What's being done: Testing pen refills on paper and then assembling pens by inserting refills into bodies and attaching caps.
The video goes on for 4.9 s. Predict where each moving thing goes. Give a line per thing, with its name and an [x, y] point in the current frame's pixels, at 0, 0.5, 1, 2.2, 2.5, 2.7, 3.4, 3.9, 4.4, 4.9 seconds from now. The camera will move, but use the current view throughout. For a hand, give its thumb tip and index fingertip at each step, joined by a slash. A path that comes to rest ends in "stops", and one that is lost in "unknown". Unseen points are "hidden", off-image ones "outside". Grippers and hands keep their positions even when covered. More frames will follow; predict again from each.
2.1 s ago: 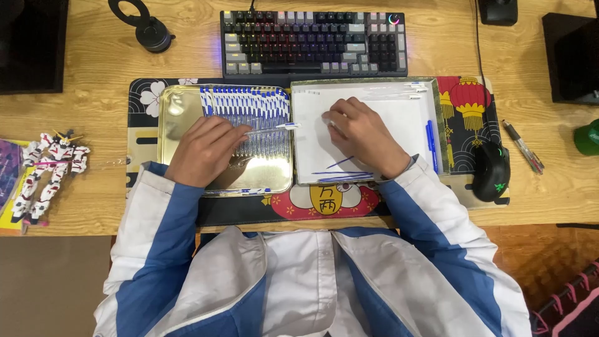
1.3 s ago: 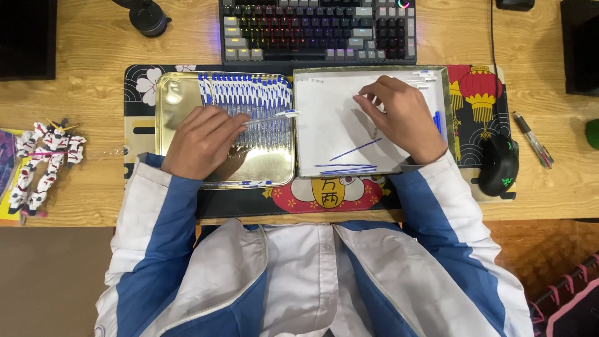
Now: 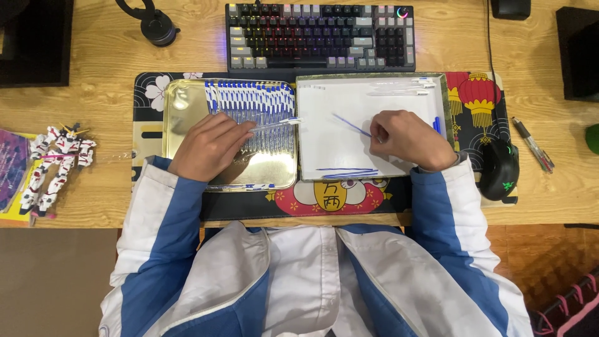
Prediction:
clear pen barrel with white clip: [270, 125] [271, 127] [281, 132] [283, 134] [286, 138] [286, 134] [286, 137] [272, 129] stops
blue ink refill: [356, 128] [377, 100] [365, 105] [348, 105] [348, 108] [354, 109] [349, 123] [372, 113] [329, 109] [343, 117]
left hand: [250, 134]/[254, 128] [252, 136]/[257, 129] [255, 139]/[263, 130] [256, 140]/[263, 133] [258, 143]/[266, 136] [258, 145]/[266, 136] [259, 147]/[268, 137] [252, 143]/[258, 133] stops
right hand: [369, 146]/[377, 139] [358, 121]/[363, 115] [336, 126]/[336, 118] [324, 131]/[320, 126] [325, 132]/[322, 128] [324, 130]/[322, 125] [314, 143]/[313, 137] [355, 127]/[341, 134] [334, 136]/[331, 111] [360, 127]/[347, 125]

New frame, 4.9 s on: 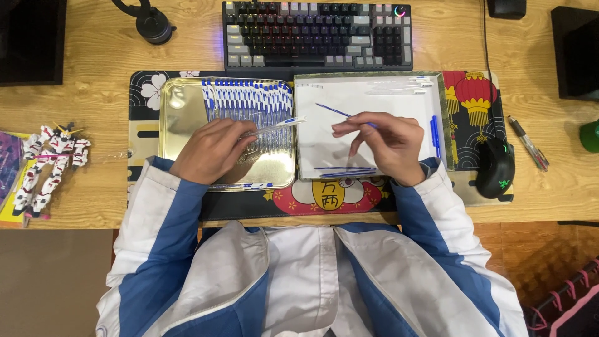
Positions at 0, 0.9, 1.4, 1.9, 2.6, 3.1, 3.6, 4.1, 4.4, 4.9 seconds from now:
blue pen cap piece: [433, 132] [433, 132] [433, 132] [433, 132] [437, 127] [432, 123] [428, 120] [422, 118] stops
right hand: [360, 126]/[347, 123] [374, 121]/[358, 121] [361, 142]/[352, 122] [421, 165]/[416, 134] [437, 154]/[437, 142] [446, 139]/[436, 132] [431, 143]/[429, 133] [426, 129]/[432, 121] [431, 133]/[427, 120] [427, 129]/[433, 126]

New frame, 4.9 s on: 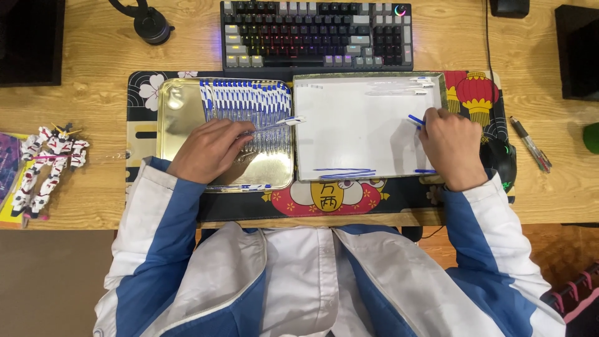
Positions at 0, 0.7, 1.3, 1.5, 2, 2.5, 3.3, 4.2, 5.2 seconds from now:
clear pen barrel with white clip: [271, 126] [273, 130] [280, 142] [279, 143] [279, 148] [279, 156] [278, 162] [286, 149] [180, 109]
blue pen cap piece: [417, 121] [339, 128] [330, 134] [328, 139] [324, 147] [320, 168] [307, 176] [321, 151] [182, 87]
left hand: [246, 139]/[254, 127] [249, 143]/[257, 130] [253, 147]/[261, 136] [253, 148]/[260, 137] [255, 151]/[261, 145] [257, 154]/[264, 150] [261, 157]/[263, 153] [263, 154]/[269, 144] [184, 117]/[176, 134]
right hand: [428, 129]/[433, 126] [333, 136]/[327, 126] [325, 141]/[319, 134] [319, 147]/[315, 139] [315, 154]/[311, 143] [330, 166]/[292, 157] [310, 179]/[294, 169] [306, 155]/[298, 147] [345, 126]/[332, 115]

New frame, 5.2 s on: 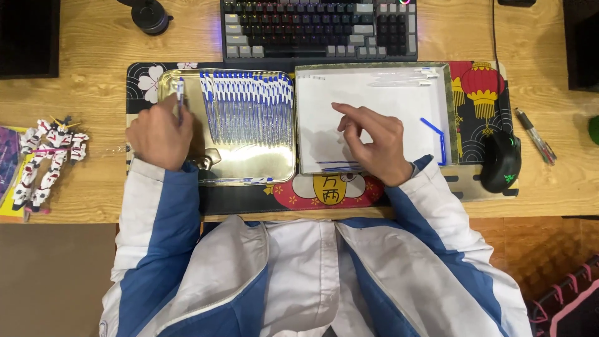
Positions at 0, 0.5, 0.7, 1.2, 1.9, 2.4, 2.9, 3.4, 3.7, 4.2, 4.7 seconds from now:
clear pen barrel with white clip: [180, 103] [192, 103] [194, 104] [202, 104] [201, 105] [202, 105] [203, 107] [203, 107] [203, 107] [203, 107] hidden
blue pen cap piece: [181, 81] [188, 81] [191, 82] [196, 81] [195, 81] [197, 81] [198, 79] [198, 79] [198, 79] [198, 79] hidden
left hand: [184, 111]/[176, 128] [197, 116]/[189, 105] [199, 115]/[189, 100] [206, 113]/[196, 100] [212, 110]/[195, 98] [211, 112]/[196, 99] [215, 113]/[197, 99] [214, 109]/[195, 89] [205, 104]/[201, 96] [216, 103]/[203, 92] [212, 99]/[201, 83]
right hand: [347, 119]/[334, 108] [344, 121]/[331, 110] [344, 121]/[330, 111] [333, 133]/[315, 126] [328, 138]/[312, 133] [324, 143]/[309, 140] [324, 145]/[306, 142] [323, 144]/[306, 141] [327, 140]/[310, 136] [347, 123]/[336, 114] [418, 112]/[418, 101]

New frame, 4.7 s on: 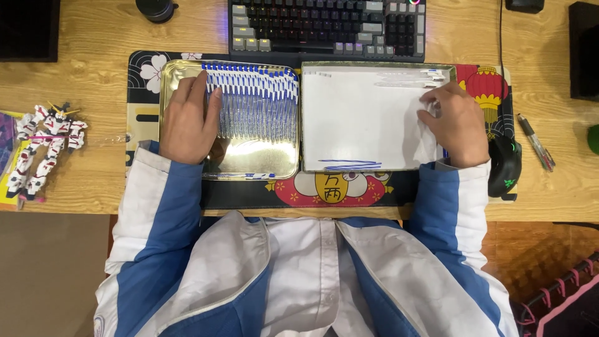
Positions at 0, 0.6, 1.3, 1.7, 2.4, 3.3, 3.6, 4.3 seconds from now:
clear pen barrel with white clip: [405, 85] [395, 96] [346, 122] [327, 129] [308, 111] [300, 97] [313, 106] [307, 112]
left hand: [218, 89]/[207, 72] [216, 89]/[211, 69] [267, 127]/[287, 109] [308, 125]/[319, 118] [288, 110]/[293, 100] [279, 101]/[286, 92] [288, 112]/[295, 101] [291, 120]/[296, 109]
right hand: [424, 112]/[424, 101] [407, 104]/[407, 97] [336, 129]/[329, 123] [330, 142]/[316, 137] [328, 116]/[322, 87] [351, 105]/[348, 99] [343, 108]/[342, 101] [339, 114]/[340, 107]

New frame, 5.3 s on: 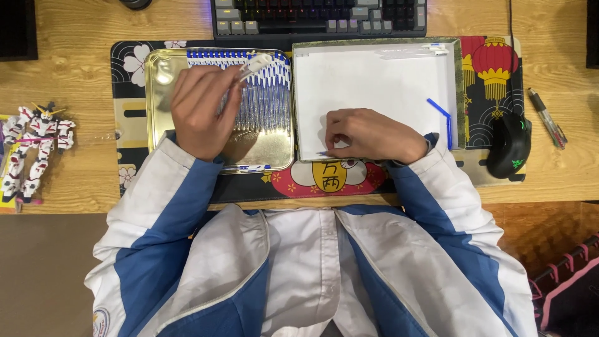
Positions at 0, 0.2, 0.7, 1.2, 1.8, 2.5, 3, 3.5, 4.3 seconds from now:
clear pen barrel with white clip: [245, 72] [232, 65] [267, 91] [275, 98] [279, 100] [279, 104] [286, 110] [283, 104] [282, 102]
blue ink refill: [343, 154] [342, 149] [358, 117] [374, 95] [362, 109] [367, 107] [352, 113] [343, 103] [342, 99]
left hand: [239, 80]/[243, 66] [228, 72]/[228, 63] [257, 97]/[264, 90] [266, 106]/[271, 95] [267, 106]/[272, 96] [268, 108]/[274, 99] [270, 112]/[281, 101] [270, 110]/[277, 99] [270, 108]/[276, 99]
right hand: [327, 154]/[335, 148] [329, 150]/[332, 150] [338, 118]/[325, 108] [341, 97]/[337, 94] [332, 108]/[317, 103] [335, 107]/[322, 107] [321, 116]/[306, 103] [321, 172]/[325, 156] [334, 170]/[327, 161]

